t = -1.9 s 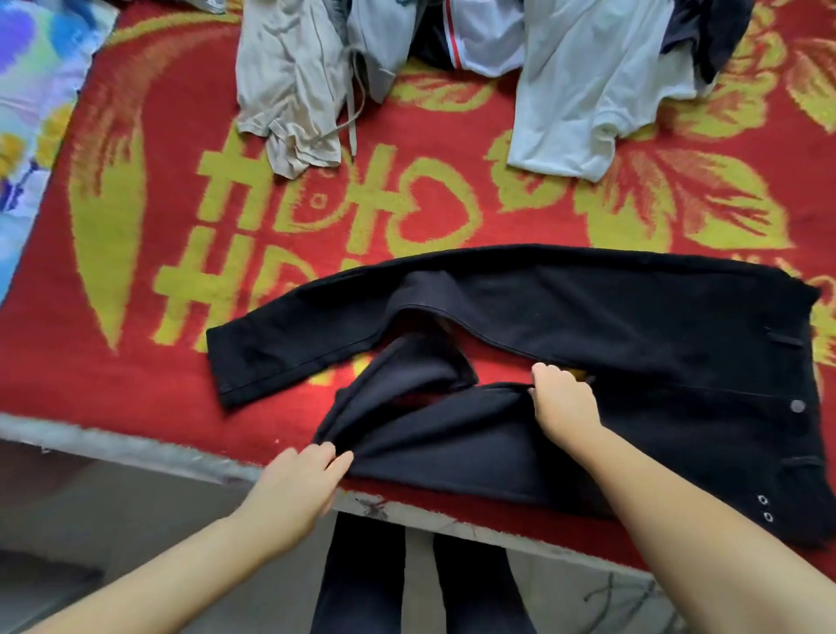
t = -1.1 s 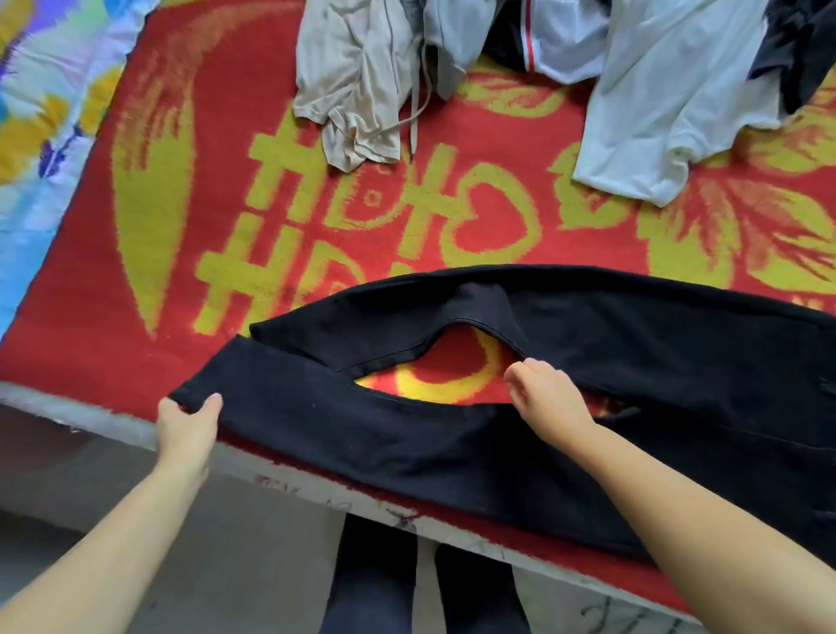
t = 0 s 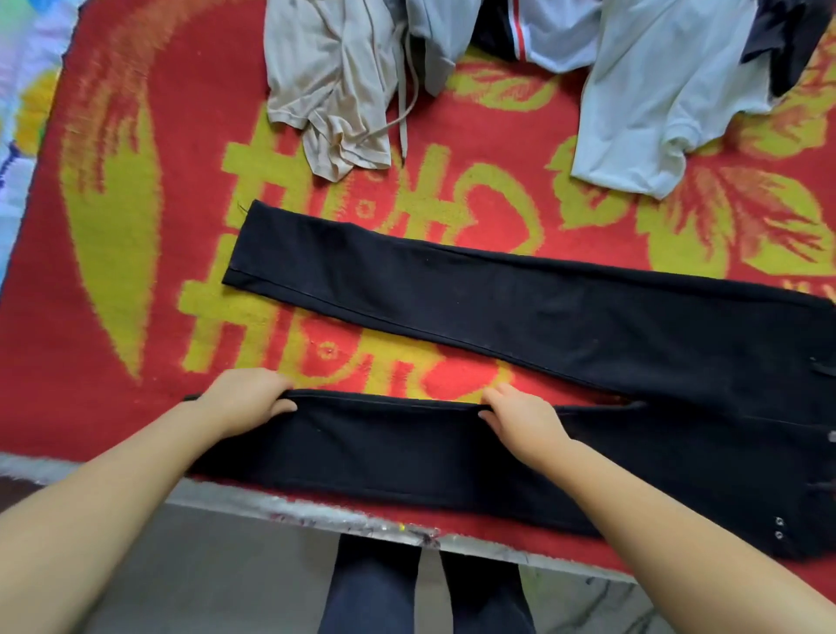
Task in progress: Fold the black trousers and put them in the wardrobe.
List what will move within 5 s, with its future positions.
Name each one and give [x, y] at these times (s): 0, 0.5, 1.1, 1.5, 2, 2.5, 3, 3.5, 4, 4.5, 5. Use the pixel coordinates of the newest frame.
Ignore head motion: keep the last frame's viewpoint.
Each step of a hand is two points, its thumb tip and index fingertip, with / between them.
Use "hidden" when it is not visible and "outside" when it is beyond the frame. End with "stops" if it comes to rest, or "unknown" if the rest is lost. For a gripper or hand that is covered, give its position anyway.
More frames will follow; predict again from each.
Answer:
black trousers: [575, 366] [559, 375] [517, 430] [533, 437] [555, 435] [578, 454] [570, 448] [575, 465] [524, 439] [505, 441] [452, 450]
left hand: [297, 400]/[284, 390] [326, 252]/[350, 209] [259, 364]/[271, 366] [319, 440]/[334, 416] [646, 409]/[636, 389] [599, 525]/[608, 497] [612, 475]/[604, 425] [594, 442]/[569, 406] [604, 463]/[554, 438] [576, 452]/[557, 402] [412, 395]/[460, 411]
right hand: [482, 410]/[488, 402] [572, 290]/[559, 243] [587, 392]/[579, 376] [561, 473]/[536, 457] [817, 353]/[788, 330] [788, 557]/[778, 525] [834, 497]/[833, 490] [789, 506]/[816, 491] [707, 473]/[709, 452] [668, 448]/[670, 427] [517, 440]/[514, 416]

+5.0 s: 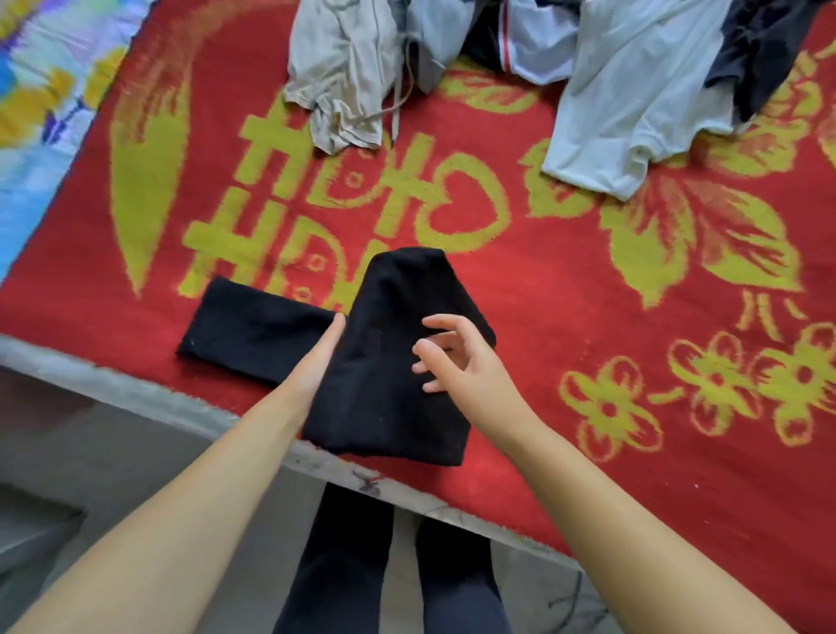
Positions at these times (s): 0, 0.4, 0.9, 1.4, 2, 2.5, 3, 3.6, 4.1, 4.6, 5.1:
black trousers: [372, 359] [361, 358] [203, 299] [230, 307] [232, 306] [198, 305] outside outside outside outside outside
left hand: [350, 316]/[393, 341] [329, 349]/[325, 330] [75, 292]/[126, 290] [201, 292]/[169, 264] [304, 378]/[241, 334] [229, 371]/[177, 331] outside outside outside outside outside
right hand: [420, 343]/[421, 324] [421, 373]/[430, 364] [178, 304]/[169, 285] [216, 301]/[214, 268] [321, 308]/[247, 311] [244, 305]/[192, 308] outside outside outside outside outside

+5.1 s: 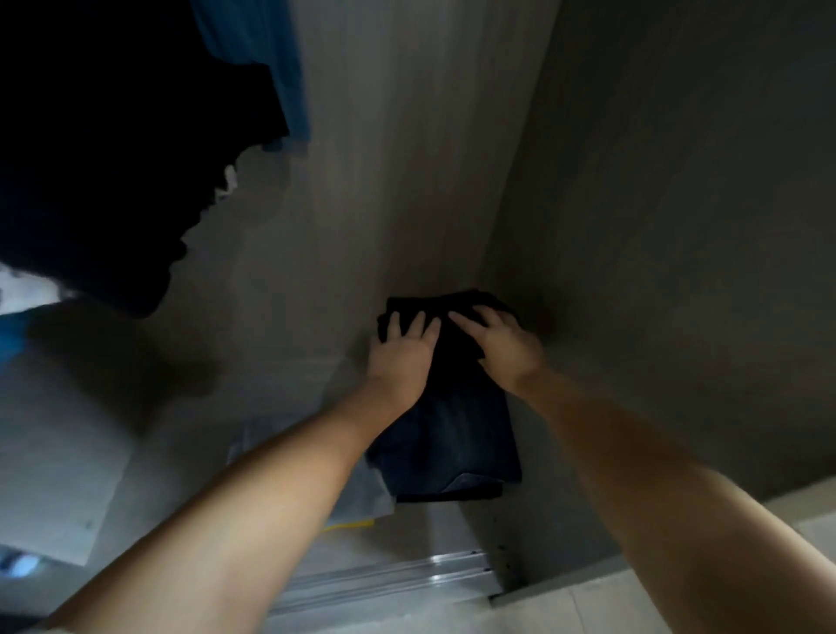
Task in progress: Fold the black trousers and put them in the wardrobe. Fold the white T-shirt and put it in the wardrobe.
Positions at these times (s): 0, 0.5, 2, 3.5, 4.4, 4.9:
black trousers: [444, 333] [458, 398] [488, 382] hidden hidden hidden
left hand: [412, 360]/[432, 313] [443, 473]/[460, 426] outside unknown
right hand: [477, 354]/[452, 308] [496, 467]/[469, 417] outside unknown

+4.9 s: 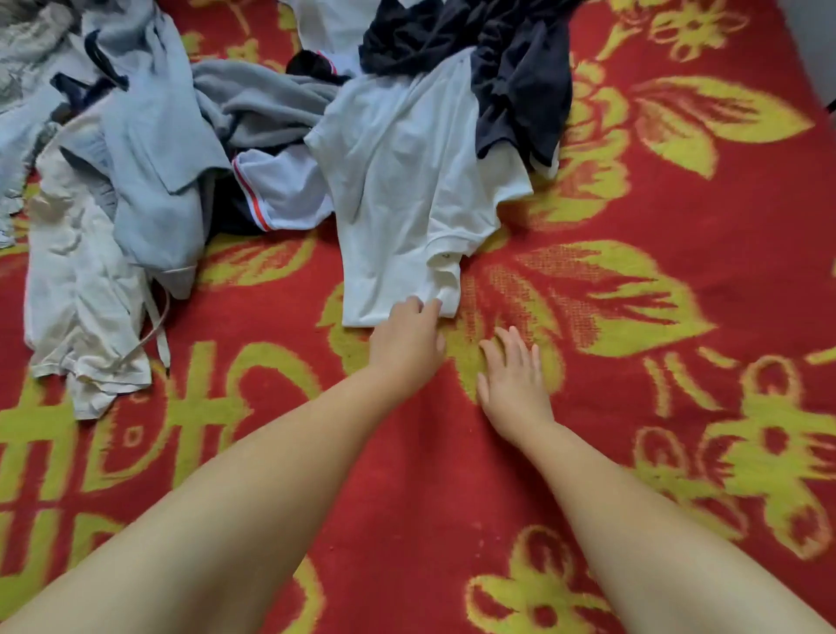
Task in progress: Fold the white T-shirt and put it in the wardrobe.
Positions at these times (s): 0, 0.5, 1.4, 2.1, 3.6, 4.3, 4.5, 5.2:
white T-shirt: [405, 196] [412, 186] [339, 210] hidden hidden outside hidden [358, 526]
left hand: [437, 328]/[433, 303] [414, 290]/[427, 280] unknown
right hand: [482, 372]/[483, 341] [482, 379]/[484, 349] [53, 335]/[74, 390] unknown

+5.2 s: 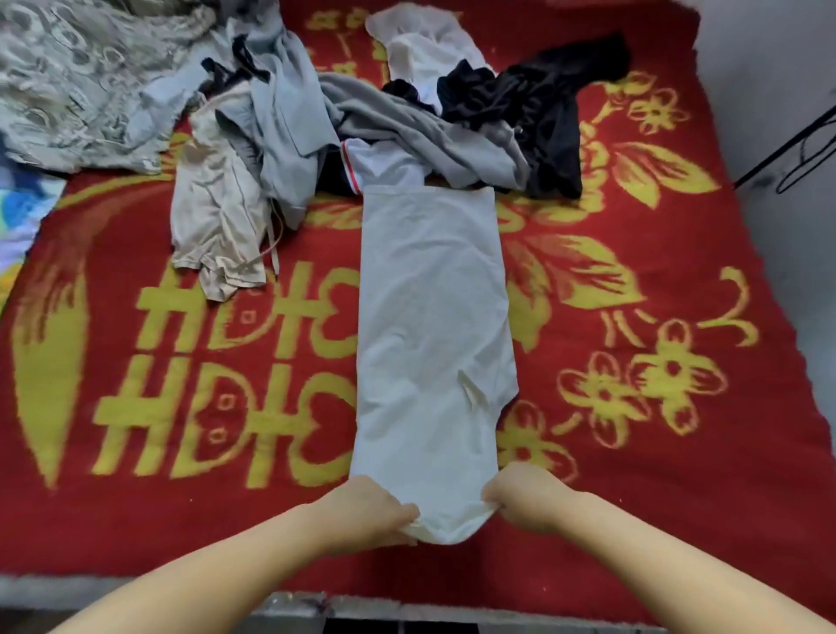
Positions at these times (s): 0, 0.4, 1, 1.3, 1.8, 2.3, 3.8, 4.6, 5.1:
white T-shirt: [431, 359] [432, 319] [433, 312] [430, 337] [428, 349] [429, 350] [420, 362] stops
left hand: [415, 541]/[399, 509] [416, 359]/[396, 347] [385, 446]/[397, 388] [367, 451]/[399, 425] [368, 365]/[372, 365] [413, 425]/[401, 380] [340, 334]/[337, 349] [408, 352]/[404, 328] [364, 345]/[346, 318]
right hand: [507, 497]/[511, 507] [473, 361]/[473, 365] [472, 422]/[435, 385] [487, 448]/[435, 430] [475, 354]/[467, 351] [444, 439]/[440, 386] [486, 325]/[496, 329] [420, 347]/[418, 314] [482, 350]/[492, 321]

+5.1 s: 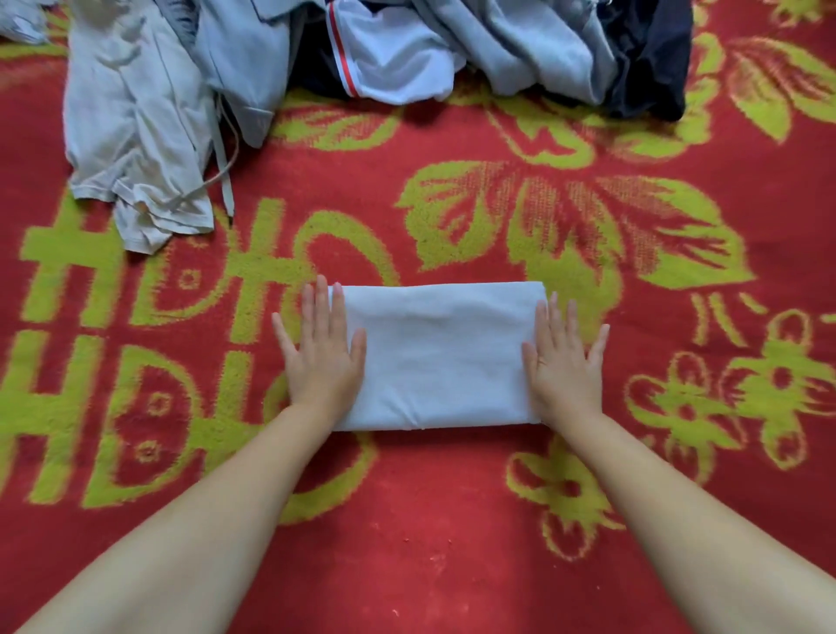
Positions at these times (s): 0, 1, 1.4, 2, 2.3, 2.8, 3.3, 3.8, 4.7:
white T-shirt: [439, 356] [436, 351] [424, 373] hidden hidden hidden hidden hidden outside
left hand: [358, 326]/[332, 284] [379, 391]/[413, 347] [333, 389]/[376, 319] unknown
right hand: [528, 339]/[546, 298] [483, 396]/[451, 347] [506, 364]/[454, 308] unknown

